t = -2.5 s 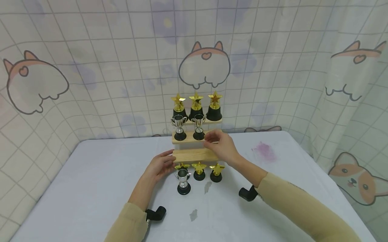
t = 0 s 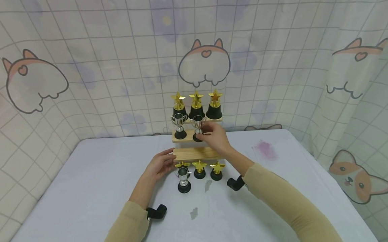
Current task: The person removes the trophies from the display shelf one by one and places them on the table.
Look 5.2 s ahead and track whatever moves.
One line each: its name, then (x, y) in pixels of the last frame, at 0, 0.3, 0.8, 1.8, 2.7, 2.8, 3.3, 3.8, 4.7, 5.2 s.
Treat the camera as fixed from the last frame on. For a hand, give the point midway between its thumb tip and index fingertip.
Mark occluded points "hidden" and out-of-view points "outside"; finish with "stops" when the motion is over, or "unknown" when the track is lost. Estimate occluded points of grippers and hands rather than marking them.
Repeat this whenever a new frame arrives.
silver cup trophy with black base: (198, 128) (199, 131) (202, 135) (203, 153) (202, 170) (202, 171) (201, 178) stops
right hand: (197, 131) (198, 134) (201, 138) (203, 157) (202, 173) (201, 174) (200, 181) (199, 184) (199, 182) (198, 180)

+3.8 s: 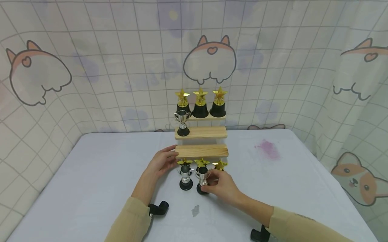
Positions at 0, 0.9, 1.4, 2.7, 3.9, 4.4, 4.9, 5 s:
right hand: (202, 182) (201, 180) (201, 179) (203, 178) (214, 165) (211, 145) (200, 133) (198, 131)

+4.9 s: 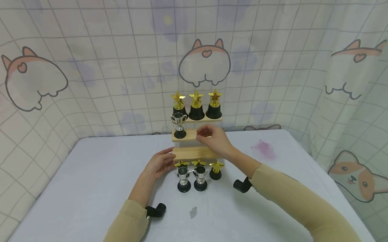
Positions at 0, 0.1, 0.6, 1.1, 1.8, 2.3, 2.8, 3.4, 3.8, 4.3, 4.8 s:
silver cup trophy with black base: (179, 126) (179, 126) (179, 126) (179, 126) (180, 127) (182, 127) (186, 128) (194, 132) (199, 135) (204, 139) (211, 144)
right hand: (196, 135) (195, 133) (187, 128) (181, 129) (180, 130) (182, 130) (185, 131) (193, 135) (197, 138) (202, 142) (209, 148)

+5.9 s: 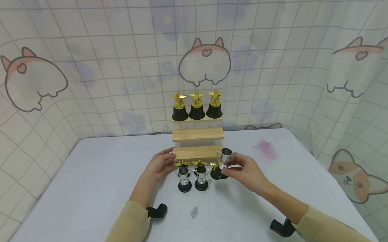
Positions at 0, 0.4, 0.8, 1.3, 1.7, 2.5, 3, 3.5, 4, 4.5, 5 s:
silver cup trophy with black base: (224, 163) (222, 171) (221, 174) (219, 178) stops
right hand: (221, 166) (220, 173) (219, 176) (217, 179) (217, 179) (217, 177) (225, 171) (229, 154) (228, 137) (224, 123) (221, 110)

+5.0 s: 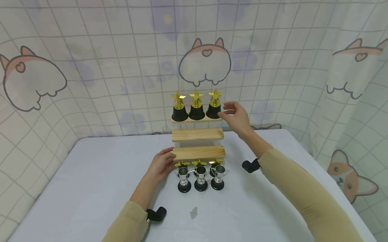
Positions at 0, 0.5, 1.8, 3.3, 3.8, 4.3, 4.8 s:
large gold star trophy with black base: (215, 106) (215, 105) (217, 105) (219, 125) (219, 139) (217, 150) (210, 163)
right hand: (220, 110) (216, 107) (216, 106) (219, 126) (219, 139) (217, 151) (211, 163)

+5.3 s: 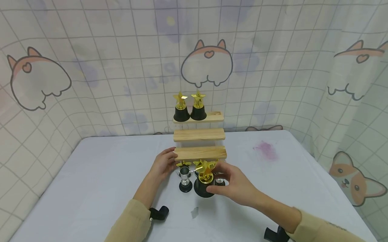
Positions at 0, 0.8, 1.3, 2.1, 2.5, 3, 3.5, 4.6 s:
large gold star trophy with black base: (205, 180) (198, 195) (196, 201) (191, 200) (188, 198) stops
right hand: (205, 178) (198, 191) (196, 195) (191, 195) (188, 194) (186, 194) (188, 194) (202, 178)

